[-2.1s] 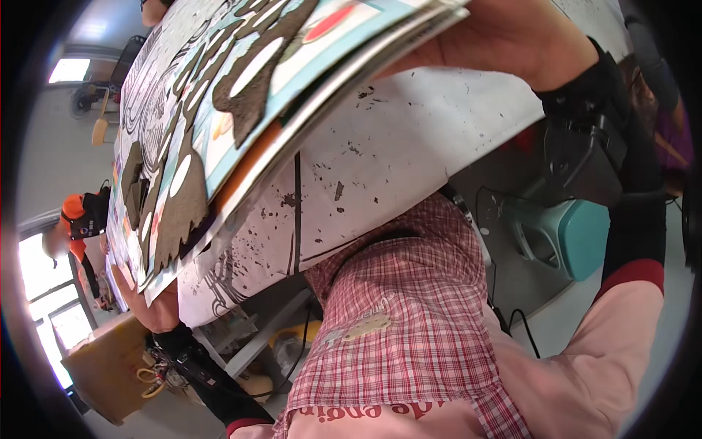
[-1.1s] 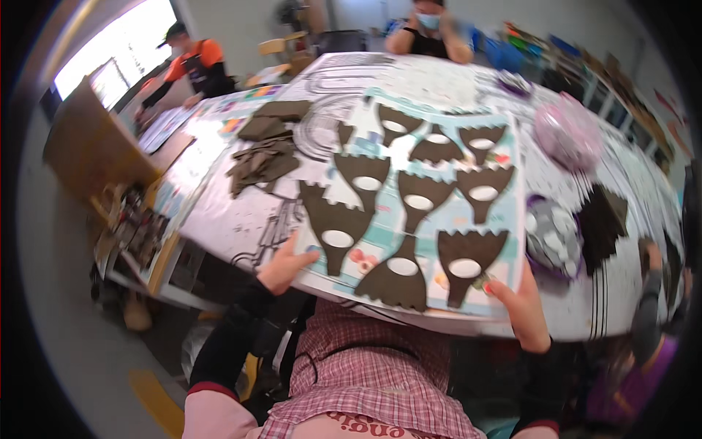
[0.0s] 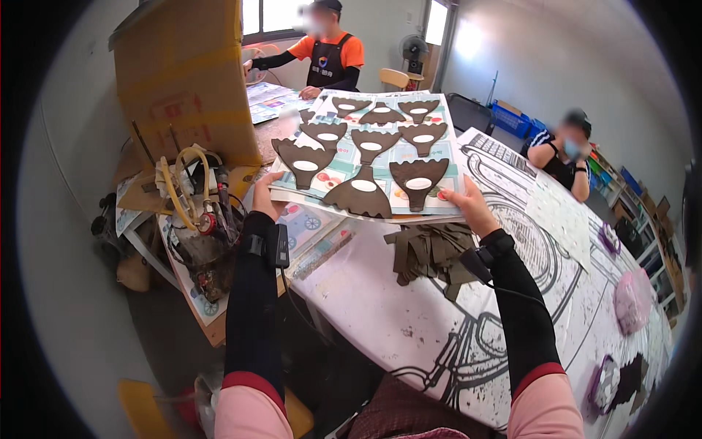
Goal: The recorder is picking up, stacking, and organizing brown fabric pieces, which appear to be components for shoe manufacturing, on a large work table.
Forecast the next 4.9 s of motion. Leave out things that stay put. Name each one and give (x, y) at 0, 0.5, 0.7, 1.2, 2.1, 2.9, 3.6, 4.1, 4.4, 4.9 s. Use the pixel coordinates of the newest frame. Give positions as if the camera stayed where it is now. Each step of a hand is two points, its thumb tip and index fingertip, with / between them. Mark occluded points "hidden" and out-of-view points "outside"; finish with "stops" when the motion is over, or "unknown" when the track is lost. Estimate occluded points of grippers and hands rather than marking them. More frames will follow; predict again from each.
stack of printed sheets with brown cutouts: (371, 151) (335, 155) (331, 157) (332, 140) stops
loose pile of brown fabric strips: (433, 255) (433, 255) (433, 255) (433, 255) (483, 272) (492, 321) (503, 306) (503, 306) (503, 306) (500, 326)
left hand: (277, 171)/(284, 171) (244, 167)/(263, 152) (277, 182)/(300, 175) (345, 148)/(362, 151) (486, 286)/(482, 263) (521, 300)/(519, 284) (464, 198)/(460, 188) (463, 202)/(451, 180) (477, 201)/(459, 175) (525, 359)/(535, 325)
right hand: (445, 190)/(442, 177) (392, 172)/(388, 163) (375, 170)/(374, 166) (529, 210)/(517, 206) (577, 365)/(576, 355) (583, 369)/(582, 361) (577, 359)/(574, 356) (575, 361)/(573, 358) (575, 359)/(573, 357) (578, 379)/(574, 375)

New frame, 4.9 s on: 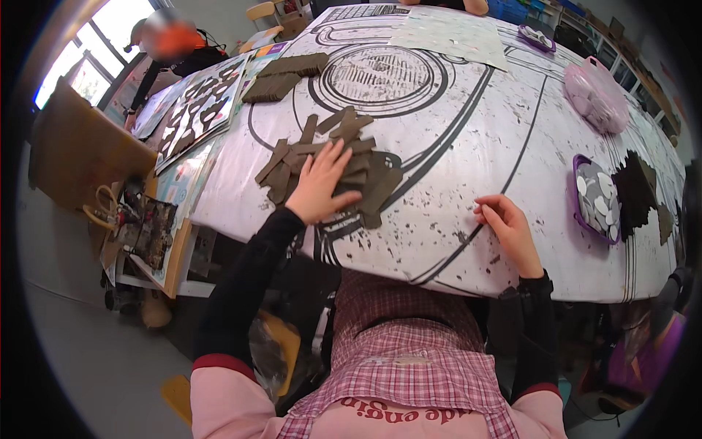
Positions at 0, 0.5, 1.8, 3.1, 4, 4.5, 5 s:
loose pile of brown fabric strips: (327, 170) (329, 176) (309, 189) stops
stacked bundle of brown fabric strips: hidden hidden (236, 295) (222, 326) (233, 324) (229, 334) (226, 339)
small bunch of brown fabric strips: hidden hidden (246, 172) (216, 303) (248, 324) (229, 321) hidden
left hand: (357, 195)/(347, 151) (389, 206)/(379, 185) (240, 296)/(245, 279) (222, 328)/(227, 314) (243, 333)/(244, 321) (232, 340)/(235, 328) (227, 341)/(234, 330)
right hand: (488, 209)/(479, 203) (491, 228)/(481, 221) (258, 180)/(261, 169) (233, 315)/(235, 311) (242, 320)/(244, 314) (236, 327)/(235, 323) (237, 332)/(225, 334)

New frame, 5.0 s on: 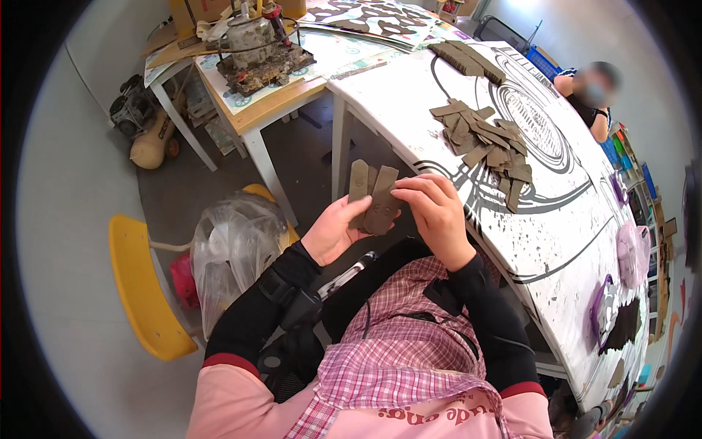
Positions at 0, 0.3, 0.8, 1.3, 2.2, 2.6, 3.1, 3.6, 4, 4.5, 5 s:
stacked bundle of brown fabric strips: (372, 195) (383, 197) (396, 211) (398, 209) (390, 203) (376, 194) (386, 204) (403, 207) (397, 201) (405, 204) (392, 204)
small bunch of brown fabric strips: hidden hidden hidden hidden hidden hidden hidden hidden hidden (526, 163) (527, 182)
left hand: (371, 199)/(386, 193) (386, 207)/(396, 194) (406, 223)/(414, 214) (396, 204)/(412, 209) (397, 202)/(409, 197) (381, 194)/(398, 186) (388, 199)/(405, 196) (399, 203)/(413, 203) (407, 203)/(413, 206) (413, 205)/(419, 207) (402, 206)/(409, 207)
right hand: (415, 195)/(404, 186) (416, 188)/(412, 176) (408, 203)/(409, 200) (416, 199)/(418, 174) (461, 169)/(451, 172) (399, 219)/(402, 227) (438, 211)/(438, 204) (439, 210)/(433, 195) (547, 173)/(546, 161) (537, 175)/(534, 157) (535, 189)/(536, 191)

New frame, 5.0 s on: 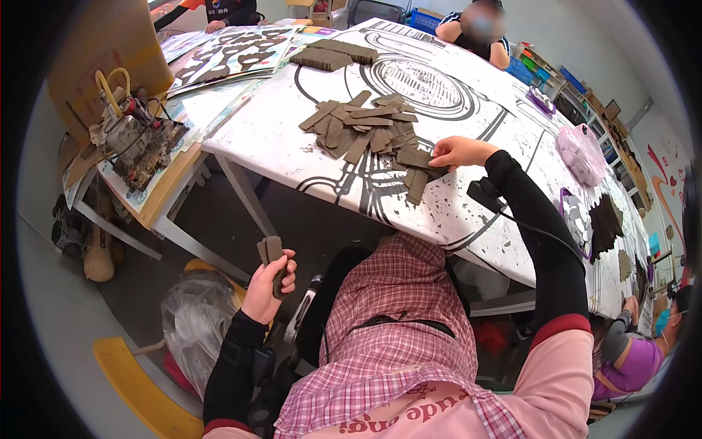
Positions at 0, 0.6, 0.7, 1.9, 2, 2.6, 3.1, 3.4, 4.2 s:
stacked bundle of brown fabric strips: (273, 260) (272, 270) (269, 272) (221, 295) (224, 294) (243, 277) (261, 276) (240, 267) (248, 276)
small bunch of brown fabric strips: (420, 160) (422, 143) (412, 135) (217, 160) (217, 176) (247, 237) (264, 223) (250, 285) hidden
left hand: (283, 258)/(292, 254) (279, 269)/(288, 265) (278, 271)/(288, 267) (230, 293)/(237, 286) (230, 291)/(237, 283) (239, 266)/(252, 263) (254, 266)/(275, 264) (234, 262)/(254, 247) (241, 261)/(256, 250)
right hand: (430, 164)/(436, 163) (428, 145)/(428, 134) (424, 139)/(422, 126) (225, 159)/(224, 162) (227, 159)/(228, 162) (261, 239)/(259, 232) (279, 236)/(278, 222) (272, 287)/(256, 275) (279, 286)/(260, 270)

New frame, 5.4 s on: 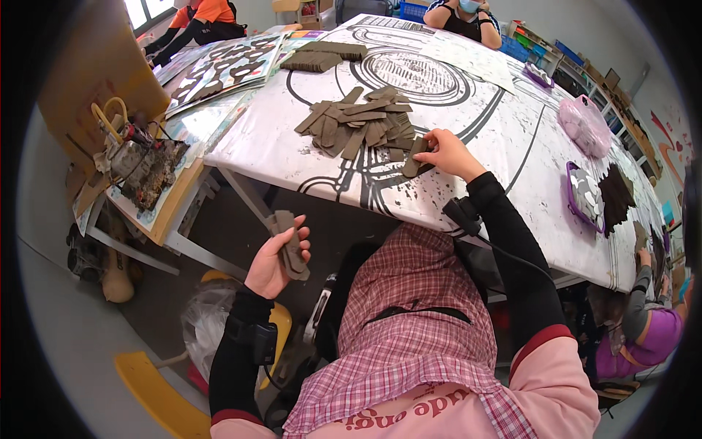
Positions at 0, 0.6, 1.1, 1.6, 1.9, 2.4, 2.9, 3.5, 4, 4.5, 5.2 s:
stacked bundle of brown fabric strips: (290, 244) (320, 234) (311, 236) (296, 241) (254, 249) (234, 267) (257, 261) (284, 213) (301, 214) (314, 214) (315, 218)
small bunch of brown fabric strips: hidden hidden (372, 133) (388, 99) (250, 119) (247, 175) hidden hidden hidden hidden hidden
left hand: (289, 230)/(302, 218) (316, 217)/(335, 209) (306, 221)/(323, 210) (290, 226)/(307, 213) (245, 236)/(260, 221) (223, 256)/(234, 243) (241, 245)/(265, 236) (282, 205)/(294, 191) (297, 203)/(304, 193) (312, 204)/(321, 189) (316, 212)/(328, 201)
right hand: (419, 153)/(428, 142) (349, 143)/(361, 139) (369, 139)/(387, 121) (403, 94)/(413, 88) (267, 106)/(278, 102) (242, 163)/(249, 150) (257, 219)/(253, 199) (357, 158)/(357, 155) (338, 174)/(339, 172) (394, 119)/(403, 115) (362, 123)/(371, 113)

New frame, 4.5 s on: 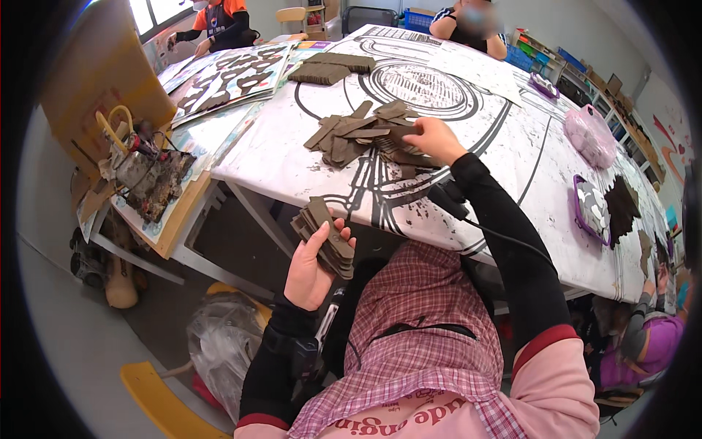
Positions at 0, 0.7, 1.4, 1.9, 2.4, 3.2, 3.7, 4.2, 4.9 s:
stacked bundle of brown fabric strips: (325, 236) (326, 239) (314, 245) (321, 244) (318, 239) (309, 242) (164, 249) (191, 247) (296, 237)
small bunch of brown fabric strips: hidden hidden hidden hidden (396, 138) (399, 140) (219, 104) (224, 212) hidden
left hand: (323, 226)/(332, 211) (327, 234)/(339, 223) (321, 240)/(327, 225) (313, 228)/(330, 219) (316, 228)/(329, 219) (306, 230)/(318, 224) (147, 242)/(153, 222) (180, 240)/(188, 230) (303, 234)/(309, 217)
right hand: (405, 138)/(415, 133) (374, 142)/(383, 132) (383, 152)/(381, 152) (319, 214)/(314, 204) (392, 145)/(408, 131) (409, 148)/(413, 138) (229, 120)/(233, 123) (228, 204)/(229, 193) (295, 198)/(292, 169)

